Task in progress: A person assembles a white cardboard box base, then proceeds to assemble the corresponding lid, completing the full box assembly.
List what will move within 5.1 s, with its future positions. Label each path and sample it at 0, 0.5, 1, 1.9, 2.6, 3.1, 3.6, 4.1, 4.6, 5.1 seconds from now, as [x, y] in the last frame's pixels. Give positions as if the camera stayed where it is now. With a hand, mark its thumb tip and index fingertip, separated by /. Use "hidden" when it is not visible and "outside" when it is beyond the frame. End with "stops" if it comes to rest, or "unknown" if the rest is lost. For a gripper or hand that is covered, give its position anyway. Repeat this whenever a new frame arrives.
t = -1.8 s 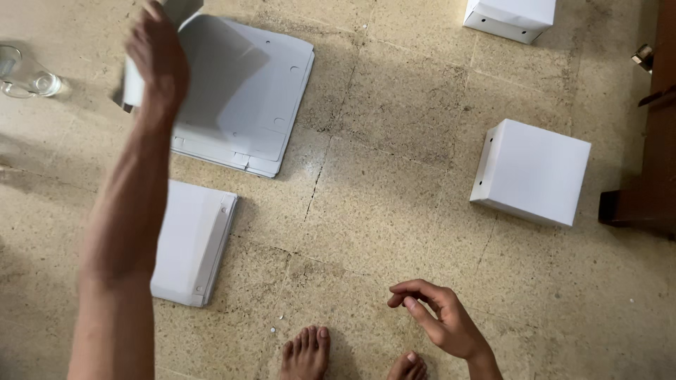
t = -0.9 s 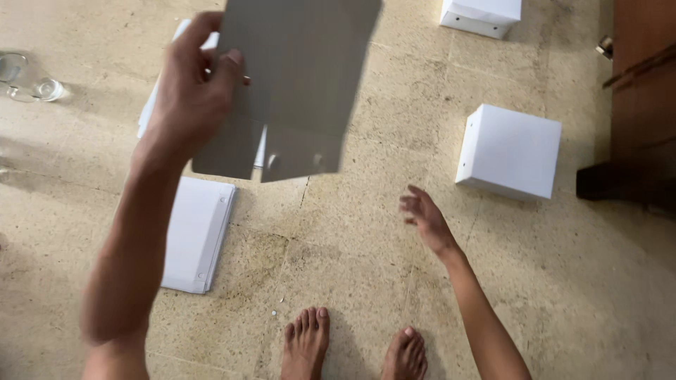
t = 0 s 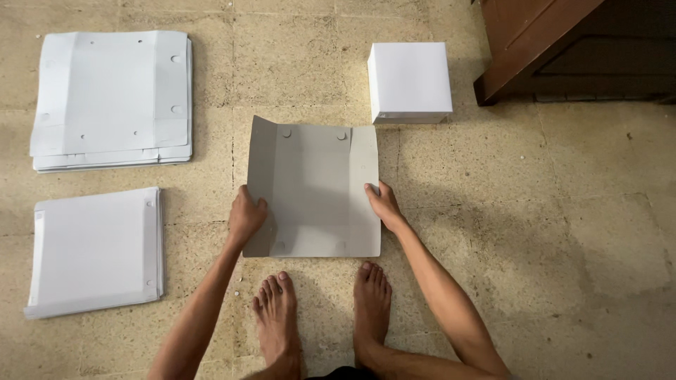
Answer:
white and grey cardboard box blank: [314, 190] [327, 192] [323, 190] [283, 201] [292, 190] [294, 180] [293, 171] [291, 174] [288, 175] [284, 170]
left hand: [263, 200]/[251, 189] [307, 214]/[290, 181] [276, 208]/[271, 184] [357, 238]/[349, 207] [338, 234]/[343, 227] [338, 234]/[336, 228] [327, 216]/[322, 228] [332, 213]/[325, 224] [330, 224]/[327, 223] [328, 195]/[322, 210]
right hand: [365, 179]/[364, 186] [364, 180]/[365, 189] [366, 184]/[367, 194] [311, 252]/[308, 253] [363, 198]/[360, 202] [356, 199]/[352, 202] [352, 204]/[350, 210] [334, 211]/[336, 218] [334, 211]/[336, 217] [327, 207]/[327, 212]

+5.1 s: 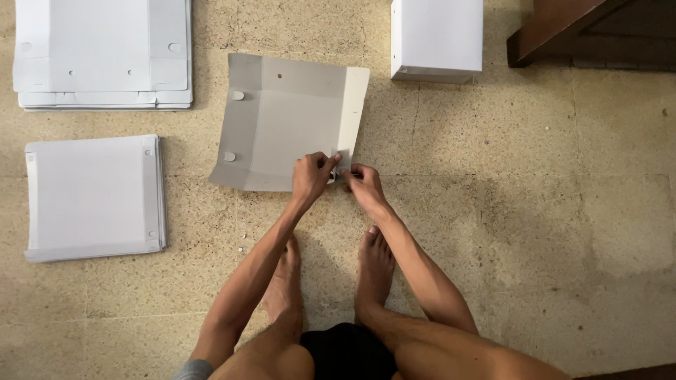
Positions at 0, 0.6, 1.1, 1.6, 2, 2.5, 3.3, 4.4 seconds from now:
white and grey cardboard box blank: [293, 127] [291, 126] [291, 126] [288, 128] [283, 129] [279, 128] [283, 137] [284, 161]
left hand: [339, 157]/[332, 172] [333, 165]/[335, 167] [332, 166]/[333, 170] [341, 165]/[337, 168] [336, 164]/[337, 170] [331, 168]/[332, 159] [334, 164]/[337, 162] [330, 184]/[330, 183]
right hand: [338, 170]/[337, 175] [335, 164]/[337, 168] [336, 163]/[339, 169] [331, 164]/[334, 167] [336, 162]/[331, 166] [337, 168]/[334, 164] [337, 174]/[342, 180] [340, 188]/[351, 200]

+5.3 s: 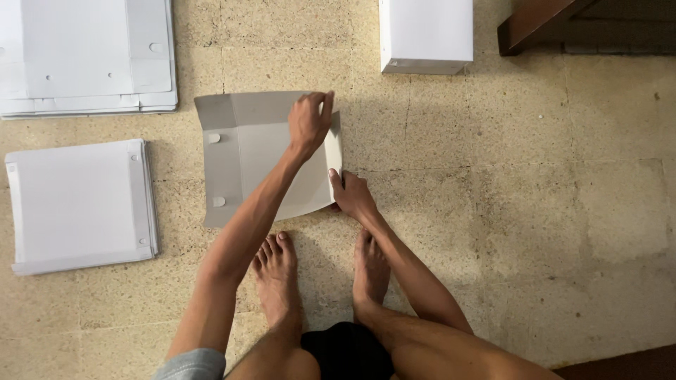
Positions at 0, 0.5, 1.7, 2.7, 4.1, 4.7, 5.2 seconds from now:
white and grey cardboard box blank: [271, 158] [268, 173] [269, 167] [262, 164] [263, 171] [254, 142] [269, 126]
left hand: [330, 94]/[331, 105] [320, 130]/[314, 121] [322, 131]/[324, 128] [328, 140]/[330, 136] [332, 155]/[325, 130] [327, 157]/[325, 161] [320, 174]/[314, 179]
right hand: [330, 171]/[336, 190] [327, 169]/[334, 184] [326, 128]/[330, 136] [328, 131]/[325, 141] [324, 130]/[313, 141] [338, 135]/[330, 137] [351, 156]/[347, 156]

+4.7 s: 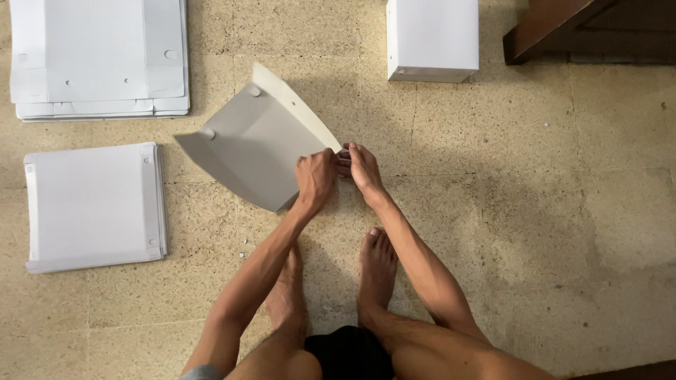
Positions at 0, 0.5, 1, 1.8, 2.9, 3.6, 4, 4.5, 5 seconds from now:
white and grey cardboard box blank: [264, 146] [278, 131] [280, 131] [280, 131] [295, 138] [310, 147] [313, 153] [315, 156] [316, 162]
left hand: [334, 162]/[332, 165] [327, 179]/[321, 183] [339, 182]/[321, 183] [340, 179]/[321, 181] [259, 128]/[246, 92] [252, 110]/[266, 103] [255, 116]/[266, 113] [263, 116]/[277, 115] [277, 106]/[286, 110]
right hand: [346, 140]/[338, 142] [358, 161]/[354, 161] [352, 180]/[350, 172] [351, 181]/[348, 173] [327, 147]/[340, 129] [365, 113]/[361, 99] [370, 122]/[369, 105] [360, 117]/[350, 113] [353, 113]/[347, 127]

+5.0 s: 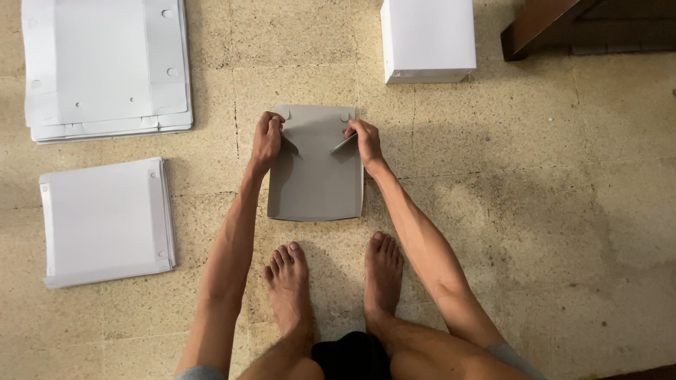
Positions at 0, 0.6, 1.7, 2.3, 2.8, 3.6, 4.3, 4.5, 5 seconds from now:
white and grey cardboard box blank: [316, 169] [316, 169] [313, 172] [303, 173] [308, 172] [299, 167] [290, 165] stops
left hand: [275, 117]/[284, 120] [274, 117]/[283, 121] [266, 150]/[272, 142] [342, 165]/[333, 150] [362, 210]/[350, 210] [346, 190]/[339, 197] [341, 186]/[334, 189] [342, 185]/[335, 188] [337, 187]/[334, 188]
right hand: [350, 119]/[344, 133] [349, 120]/[347, 135] [359, 146]/[358, 143] [368, 161]/[365, 161] [357, 140]/[358, 144] [360, 191]/[370, 186] [338, 191]/[341, 195] stops

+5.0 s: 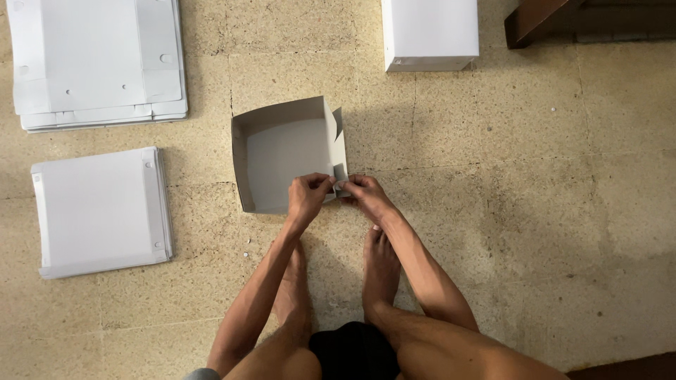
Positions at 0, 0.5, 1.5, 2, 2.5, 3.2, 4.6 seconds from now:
white and grey cardboard box blank: [287, 156] [286, 158] [277, 152] [276, 152] [276, 153] [279, 153] [269, 162]
left hand: [336, 179]/[333, 180] [334, 182]/[329, 180] [332, 185]/[331, 180] [330, 186]/[329, 179] [324, 185]/[325, 178] [320, 189]/[319, 186] [314, 193]/[320, 180]
right hand: [334, 183]/[337, 186] [331, 184]/[334, 187] [327, 181]/[325, 185] [324, 183]/[320, 184] [325, 192]/[326, 191] [327, 188]/[324, 188] [318, 193]/[327, 195]

